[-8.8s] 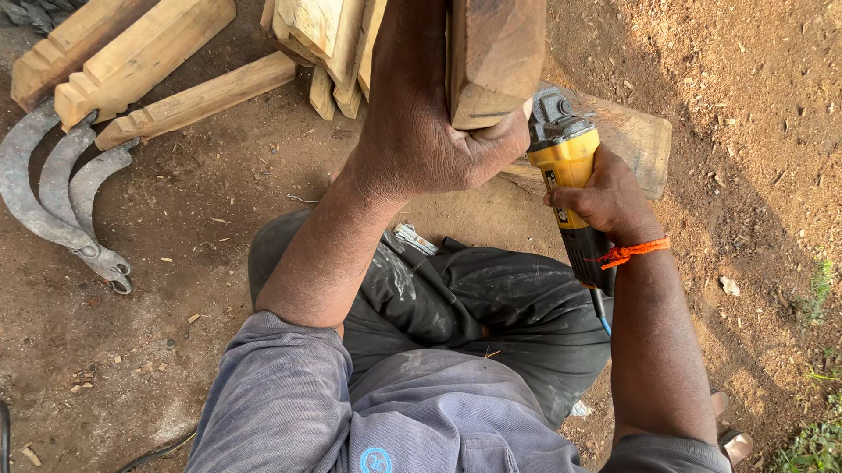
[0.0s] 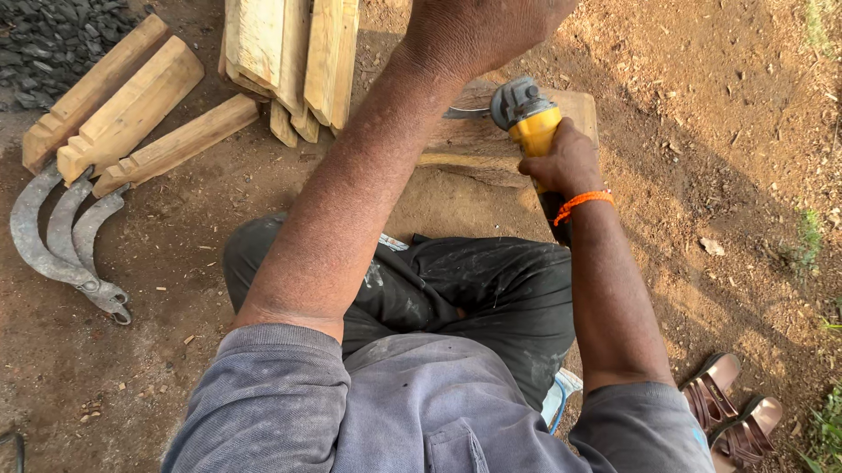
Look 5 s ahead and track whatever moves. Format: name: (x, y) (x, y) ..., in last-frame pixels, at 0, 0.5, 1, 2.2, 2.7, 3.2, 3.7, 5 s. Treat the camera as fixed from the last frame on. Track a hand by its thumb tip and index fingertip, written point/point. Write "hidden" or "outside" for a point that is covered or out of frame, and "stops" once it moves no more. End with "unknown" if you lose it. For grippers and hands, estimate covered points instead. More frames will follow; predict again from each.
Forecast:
yellow angle grinder: (541, 147) (540, 139) (588, 236) (608, 277) (604, 281) (603, 273) (598, 276) (545, 176)
curved blade with wooden base: hidden hidden (369, 68) (419, 248) (419, 248) (419, 248) (419, 248) (393, 233)
right hand: (524, 165)/(556, 134) (528, 159)/(553, 132) (588, 232)/(574, 216) (619, 276)/(602, 250) (612, 275)/(591, 254) (610, 271)/(590, 250) (606, 275)/(588, 253) (527, 193)/(563, 165)

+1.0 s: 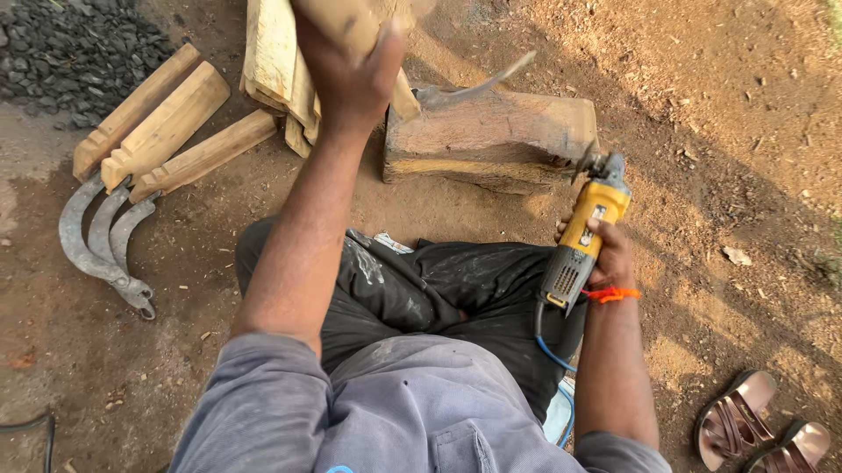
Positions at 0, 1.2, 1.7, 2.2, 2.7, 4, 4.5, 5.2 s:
yellow angle grinder: (589, 227) (611, 264) (607, 270) (606, 261) (602, 264) (546, 173) (550, 171) (530, 161)
curved blade with wooden base: (382, 63) (428, 230) (428, 230) (428, 230) (428, 230) (404, 228) stops
left hand: (382, 50)/(359, 22) (501, 154)/(515, 111) unknown
right hand: (589, 222)/(576, 210) (621, 261)/(604, 240) (613, 261)/(593, 244) (612, 257)/(592, 240) (608, 262)/(591, 244) (530, 189)/(563, 163) (529, 185)/(561, 161) (518, 179)/(549, 150)

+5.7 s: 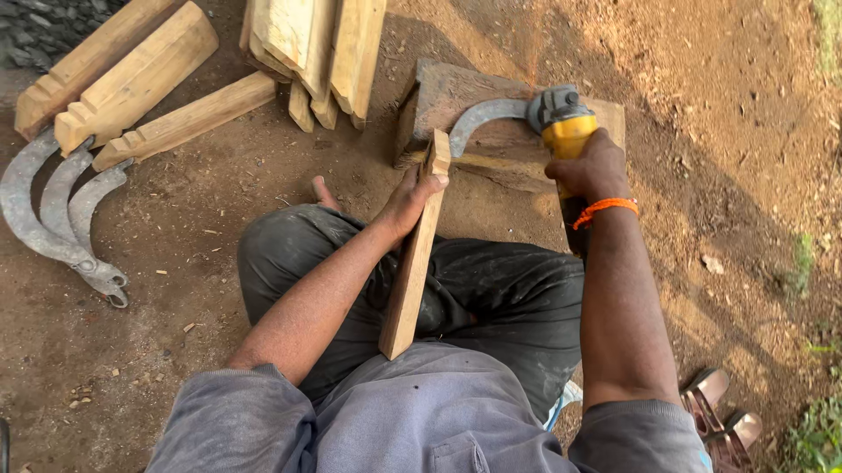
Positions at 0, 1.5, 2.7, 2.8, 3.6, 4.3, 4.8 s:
yellow angle grinder: (571, 154) (535, 167) (525, 174) (531, 159) (529, 144) (589, 151) (568, 134)
right hand: (545, 171)/(584, 145) (518, 196)/(542, 153) (511, 193)/(538, 136) (515, 188)/(546, 149) (521, 172)/(537, 136) (568, 168)/(598, 144) (552, 157)/(577, 131)

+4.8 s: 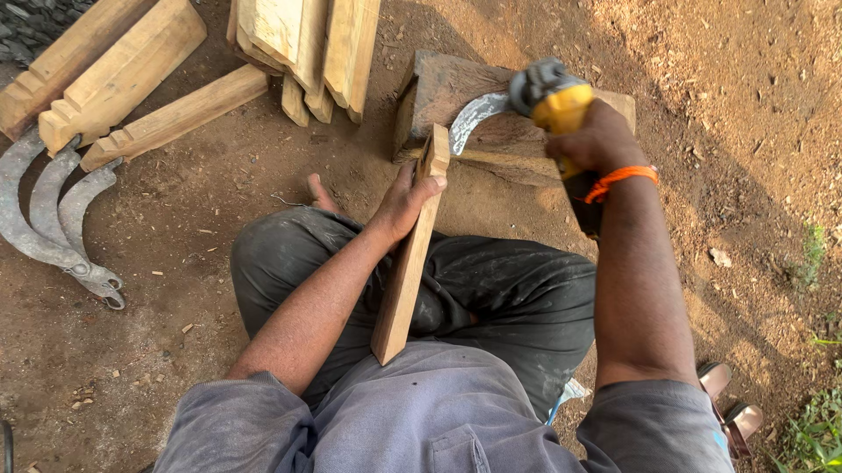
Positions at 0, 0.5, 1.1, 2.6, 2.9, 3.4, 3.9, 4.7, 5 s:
yellow angle grinder: (570, 131) (537, 131) (586, 151) (602, 164) (592, 160) (540, 156) (540, 142) (609, 169) (608, 166)
right hand: (553, 155)/(578, 128) (525, 157)/(543, 119) (569, 168)/(589, 148) (583, 181)/(614, 159) (572, 183)/(607, 158) (525, 177)/(559, 135) (524, 165)/(553, 127) (594, 183)/(616, 167) (592, 179)/(609, 162)

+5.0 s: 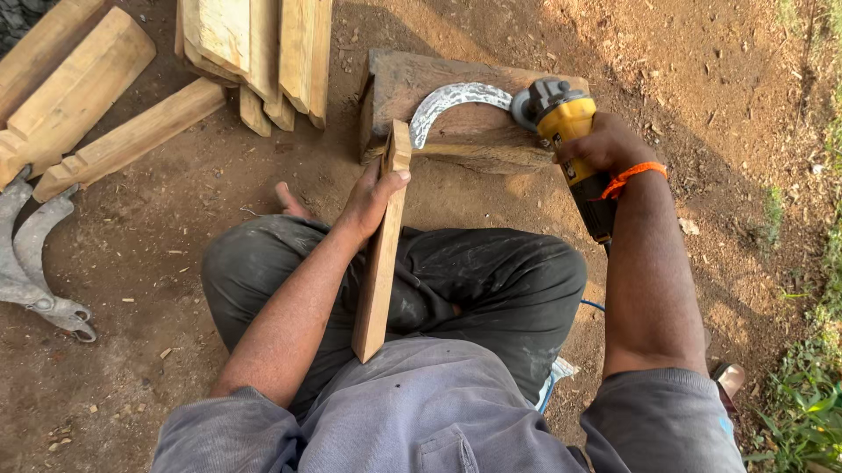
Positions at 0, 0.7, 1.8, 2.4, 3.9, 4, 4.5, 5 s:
yellow angle grinder: (574, 147) (574, 259) (584, 265) (584, 253) (514, 150) (515, 142) (514, 125) (515, 129)
curved blade with wooden base: (388, 213) (384, 220) (415, 259) (334, 132) (316, 158) (315, 152) (313, 153) (320, 153)
left hand: (404, 175)/(401, 158) (379, 177)/(366, 152) (414, 260)/(420, 261) (205, 60)/(192, 51) (182, 98)/(189, 84) (173, 104)/(177, 87) (179, 100)/(177, 86) (192, 91)/(178, 78)
right hand: (559, 162)/(575, 144) (574, 257)/(560, 240) (592, 272)/(575, 235) (579, 255)/(574, 224) (503, 169)/(521, 121) (504, 168)/(521, 126) (503, 153)/(524, 110) (501, 153)/(521, 107)

